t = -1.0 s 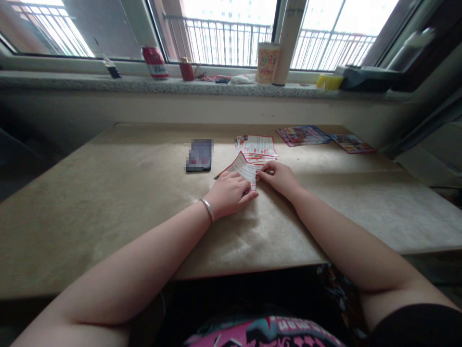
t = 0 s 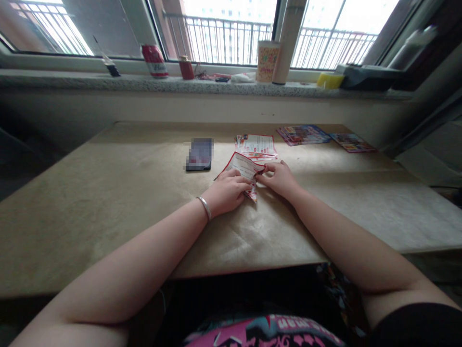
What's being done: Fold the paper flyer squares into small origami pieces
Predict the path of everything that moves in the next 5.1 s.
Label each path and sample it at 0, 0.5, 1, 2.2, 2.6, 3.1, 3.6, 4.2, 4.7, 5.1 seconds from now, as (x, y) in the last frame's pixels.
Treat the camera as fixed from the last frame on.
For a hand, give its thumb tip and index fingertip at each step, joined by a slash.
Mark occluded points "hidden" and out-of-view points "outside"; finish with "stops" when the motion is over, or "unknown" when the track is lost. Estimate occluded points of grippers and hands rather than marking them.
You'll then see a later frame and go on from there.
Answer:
partly folded paper flyer square: (245, 172) (245, 171) (247, 181) (244, 179) (244, 177) (244, 172) stops
left hand: (243, 194)/(252, 192) (242, 192)/(255, 176) (250, 192)/(255, 164) (248, 190)/(245, 176) (249, 183)/(245, 176) (250, 174)/(246, 175) (248, 174)/(247, 174) (246, 174)/(246, 173) (246, 170)/(248, 169) (242, 167)/(243, 168)
right hand: (256, 176)/(258, 176) (258, 179)/(257, 177) (256, 182)/(255, 181) (251, 186)/(249, 183) (251, 180)/(250, 180) (249, 179)/(251, 173) (250, 175)/(250, 174) (252, 173)/(251, 175) (255, 170)/(254, 169) (257, 168)/(256, 170)

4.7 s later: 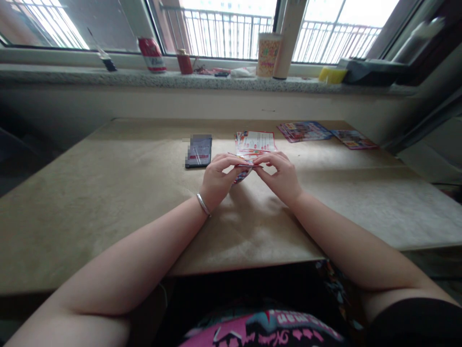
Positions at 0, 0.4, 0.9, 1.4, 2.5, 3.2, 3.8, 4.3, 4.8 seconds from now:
partly folded paper flyer square: (243, 169) (246, 167) (248, 161) (249, 158) (250, 159) (251, 156) (251, 168) (251, 165) (249, 153)
left hand: (245, 167)/(248, 166) (242, 164)/(243, 165) (242, 162)/(241, 165) (247, 167)/(245, 170) (248, 168)/(245, 172) (244, 167)/(242, 171) (242, 166)/(237, 169) (243, 168)/(239, 170) (248, 170)/(242, 166)

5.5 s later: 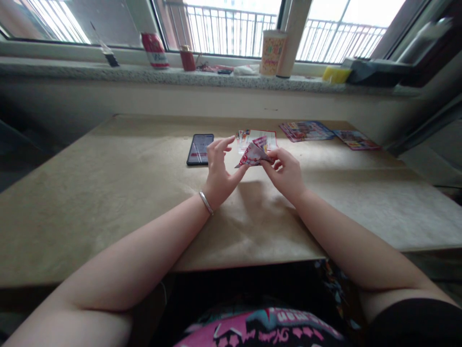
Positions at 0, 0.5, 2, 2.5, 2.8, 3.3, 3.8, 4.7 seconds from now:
partly folded paper flyer square: (254, 154) (253, 163) (254, 165) (252, 164) (253, 166) (250, 171) (250, 166) (250, 167)
left hand: (250, 165)/(236, 139) (246, 166)/(245, 163) (253, 182)/(254, 174) (237, 175)/(245, 175) (235, 173)/(241, 177) (248, 181)/(248, 183) stops
right hand: (263, 161)/(264, 163) (254, 173)/(261, 174) (266, 173)/(267, 166) (270, 167)/(264, 167) (271, 171)/(264, 171) (260, 185)/(257, 185) (258, 178)/(258, 180) (263, 170)/(269, 173)

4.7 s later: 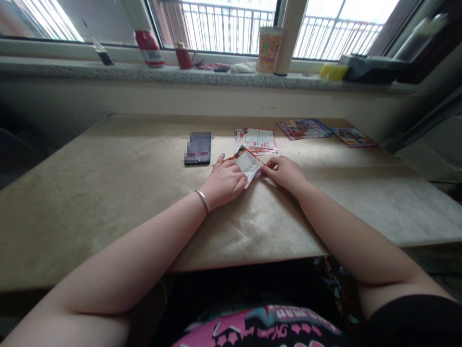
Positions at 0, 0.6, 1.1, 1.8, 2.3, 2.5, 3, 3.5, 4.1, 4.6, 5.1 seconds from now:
partly folded paper flyer square: (248, 166) (248, 166) (251, 168) (251, 168) (248, 174) (248, 174) (246, 176) (248, 167) stops
left hand: (246, 178)/(245, 183) (247, 179)/(247, 184) (247, 187)/(251, 184) (245, 190)/(246, 183) (250, 190)/(252, 155) (250, 188)/(250, 156) (245, 180)/(252, 166) (246, 171)/(243, 168) (249, 169)/(246, 163) (246, 165)/(242, 168) (245, 165)/(241, 169)
right hand: (261, 168)/(266, 171) (257, 168)/(263, 165) (255, 170)/(258, 164) (257, 176)/(255, 177) (256, 177)/(253, 175) (258, 177)/(255, 175) (259, 179)/(253, 178) (252, 176)/(250, 172) (252, 170)/(256, 172) (254, 169)/(253, 167) (257, 166)/(257, 166)

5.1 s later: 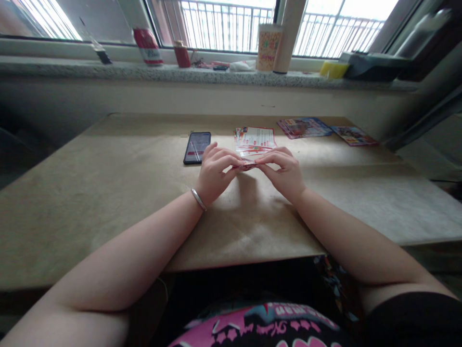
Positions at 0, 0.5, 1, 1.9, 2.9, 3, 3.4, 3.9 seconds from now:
left hand: (244, 164)/(240, 168) (244, 166)/(240, 168) (246, 168)/(243, 171) (242, 169)/(241, 173) (242, 167)/(240, 170) (243, 169)/(241, 171) (233, 163)/(235, 162) (239, 167)/(242, 174)
right hand: (256, 165)/(255, 165) (254, 165)/(254, 167) (252, 168)/(251, 171) (256, 168)/(253, 171) (257, 168)/(254, 165) (256, 170)/(254, 168) (262, 164)/(260, 162) (259, 162)/(261, 157)

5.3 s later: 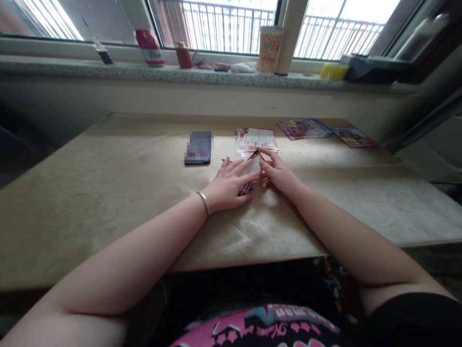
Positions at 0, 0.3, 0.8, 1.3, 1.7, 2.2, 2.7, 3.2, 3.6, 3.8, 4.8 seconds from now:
left hand: (251, 197)/(260, 174) (250, 197)/(262, 180) (252, 196)/(255, 181) (254, 198)/(257, 183) (252, 197)/(255, 178) (250, 195)/(252, 160) (251, 190)/(245, 153) (252, 197)/(244, 153) (251, 184)/(243, 146) (251, 179)/(245, 146) (248, 169)/(246, 164)
right hand: (257, 162)/(257, 149) (264, 156)/(257, 153) (260, 166)/(267, 168) (259, 171)/(263, 174) (267, 181)/(259, 176) (258, 180)/(257, 177) (254, 181)/(253, 175) (251, 183)/(253, 178) (254, 174)/(256, 171) (257, 169)/(258, 168) (257, 166)/(258, 166)

